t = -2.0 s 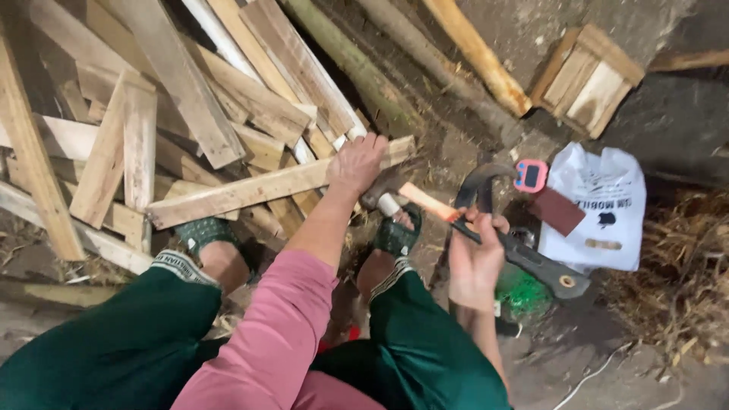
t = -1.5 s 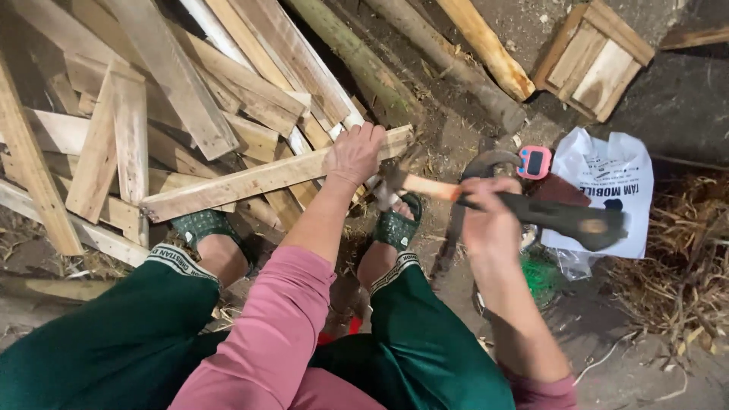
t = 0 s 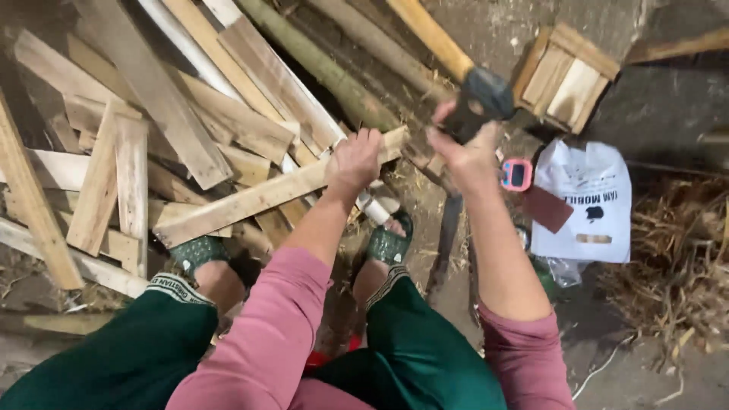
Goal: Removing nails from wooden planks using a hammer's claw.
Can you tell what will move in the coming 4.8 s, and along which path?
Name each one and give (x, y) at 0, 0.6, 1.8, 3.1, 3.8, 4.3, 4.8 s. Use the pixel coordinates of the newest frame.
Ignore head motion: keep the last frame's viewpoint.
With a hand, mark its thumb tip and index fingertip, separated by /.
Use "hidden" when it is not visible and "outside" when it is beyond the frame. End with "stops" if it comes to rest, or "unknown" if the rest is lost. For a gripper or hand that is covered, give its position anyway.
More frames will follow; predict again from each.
claw hammer with black grip: (461, 131) (459, 225) (429, 238) (544, 307) (472, 293) (577, 336) (470, 230)
left hand: (371, 147)/(372, 145) (375, 161)/(371, 148) (371, 147)/(371, 150) (371, 155)/(375, 145) (446, 244)/(445, 248) (499, 234)/(496, 229) (389, 167)/(375, 134)
right hand: (428, 127)/(441, 114) (464, 216)/(470, 236) (414, 266)/(416, 240) (530, 297)/(525, 277) (466, 294)/(461, 276) (564, 327)/(581, 307) (468, 223)/(461, 203)

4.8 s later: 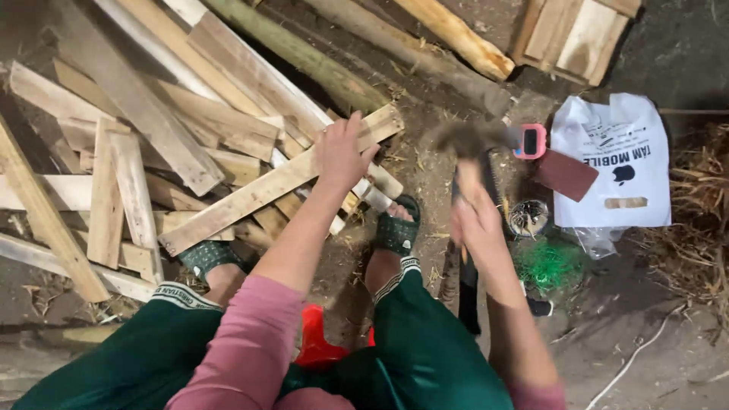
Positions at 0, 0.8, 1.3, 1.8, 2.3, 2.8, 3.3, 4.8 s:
claw hammer with black grip: (468, 211) (438, 189) (443, 172) (454, 209) (405, 198) (395, 207) (383, 208) (440, 238)
long wooden plank with nails: (281, 180) (267, 190) (248, 171) (237, 98) (242, 96) (244, 100) (238, 97) (237, 143)
left hand: (379, 151)/(360, 118) (374, 153)/(362, 129) (365, 154)/(366, 140) (354, 157)/(361, 137) (341, 128)/(328, 138) (344, 129)/(333, 131) (341, 129)/(329, 131) (306, 200)/(310, 173)
right hand: (465, 203)/(456, 182) (416, 169)/(426, 134) (429, 175)/(428, 129) (443, 193)/(446, 150) (383, 198)/(385, 161) (394, 203)/(371, 191) (376, 245)/(386, 236) (434, 244)/(435, 233)

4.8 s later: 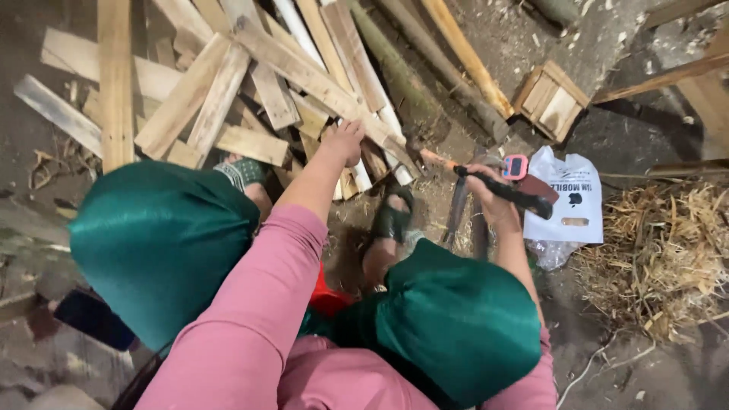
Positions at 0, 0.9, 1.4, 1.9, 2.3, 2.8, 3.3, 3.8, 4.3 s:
claw hammer with black grip: (473, 175) (457, 186) (420, 93) (454, 131) (475, 145) (458, 118) (461, 241) (471, 249) (460, 220)
long wooden plank with nails: (322, 89) (322, 89) (322, 89) (322, 89) (322, 89) (322, 89) (322, 89) (328, 108) (323, 115)
left hand: (357, 150)/(364, 133) (451, 196)/(454, 191) (437, 99)/(433, 90) (463, 126)/(479, 121) (475, 155)/(477, 146) (465, 142)/(476, 141) (476, 245)/(481, 232) (405, 140)/(408, 141) (402, 162)/(411, 139)
right hand: (467, 178)/(469, 172) (449, 187)/(452, 185) (460, 115)/(464, 84) (420, 161)/(435, 148) (441, 177)/(445, 169) (505, 233)/(509, 230) (468, 213)/(449, 214) (459, 233)/(461, 228) (459, 205)/(462, 196)

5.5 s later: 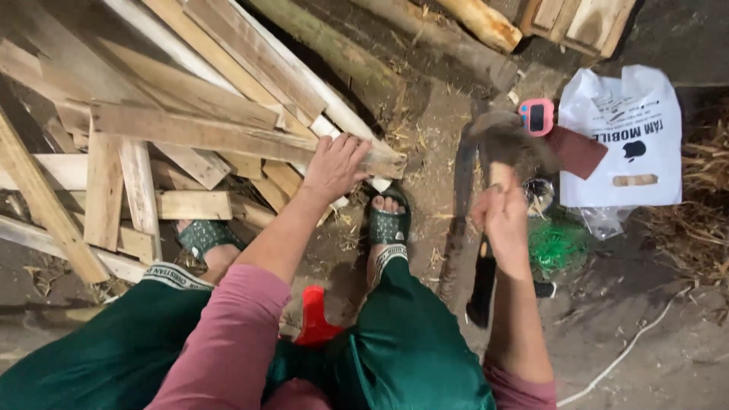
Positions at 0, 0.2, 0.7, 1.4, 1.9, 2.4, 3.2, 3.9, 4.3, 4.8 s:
claw hammer with black grip: (497, 211) (444, 234) (447, 229) (491, 216) (500, 205) (483, 205) (441, 233) (497, 199) (462, 210) (433, 209)
long wooden plank with nails: (248, 139) (243, 137) (239, 136) (241, 132) (241, 130) (243, 128) (234, 131) (232, 129) (233, 123) (229, 124)
right hand: (497, 184)/(488, 174) (434, 204)/(431, 195) (432, 205)/(429, 195) (487, 190)/(481, 179) (492, 180)/(488, 172) (477, 179)/(478, 160) (422, 214)/(416, 200) (491, 174)/(488, 173) (444, 199)/(451, 187) (399, 188)/(401, 176)

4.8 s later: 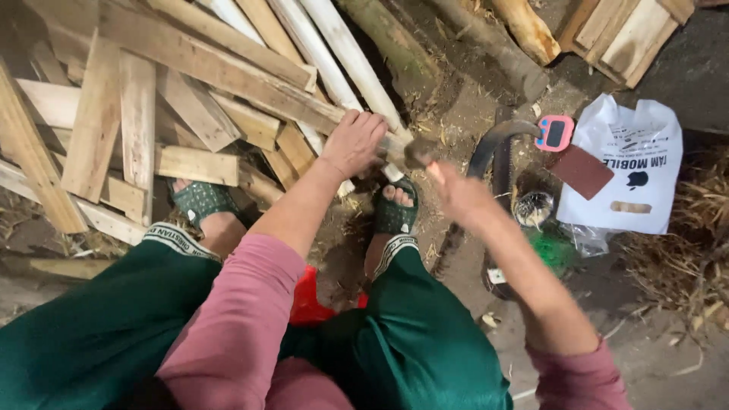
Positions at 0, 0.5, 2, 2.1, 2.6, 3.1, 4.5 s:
claw hammer with black grip: (461, 205) (465, 194) (465, 177) (458, 185) (535, 237) (507, 257) (477, 223)
long wooden plank with nails: (253, 83) (257, 83) (277, 91) (276, 87) (290, 88) (312, 97) (341, 114)
left hand: (379, 157)/(381, 125) (387, 146)/(386, 129) (394, 163)/(396, 135) (396, 162)/(395, 136) (407, 167)/(410, 134) (430, 160)/(408, 158) (458, 201)/(440, 187)
right hand: (432, 179)/(432, 168) (427, 180)/(437, 172) (438, 166)/(439, 149) (434, 172)/(437, 159) (535, 215)/(529, 191) (511, 239)/(502, 236) (465, 220)/(474, 193)

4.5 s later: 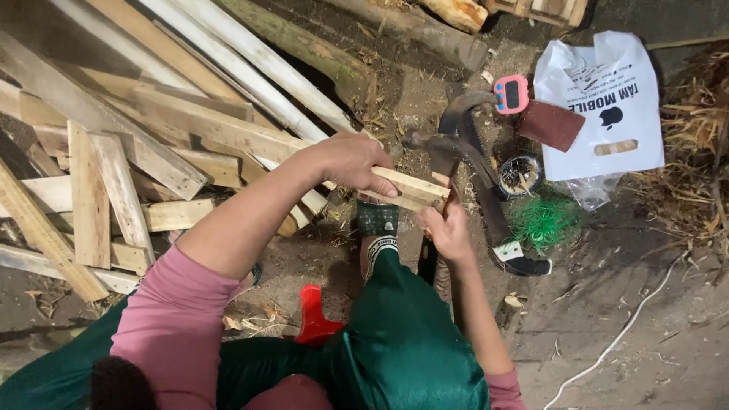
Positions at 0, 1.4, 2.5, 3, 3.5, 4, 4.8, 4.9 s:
claw hammer with black grip: (437, 211) (454, 208) (367, 105) (346, 105) (354, 108) (446, 205) (466, 233) (459, 220)
long wooden plank with nails: (264, 142) (251, 113) (220, 153) (217, 169) (217, 170) (221, 165) (294, 95) (333, 144)
left hand: (396, 195)/(384, 186) (316, 99)/(295, 62) (319, 112)/(295, 84) (306, 119)/(286, 96) (306, 115)/(285, 91) (204, 159)/(236, 167) (381, 148)/(358, 118) (406, 154)/(388, 129)
right hand: (425, 211)/(426, 183) (453, 208)/(461, 185) (350, 109)/(339, 76) (325, 105)/(316, 72) (346, 112)/(322, 82) (441, 205)/(449, 169) (462, 216)/(474, 187) (455, 209)/(462, 184)

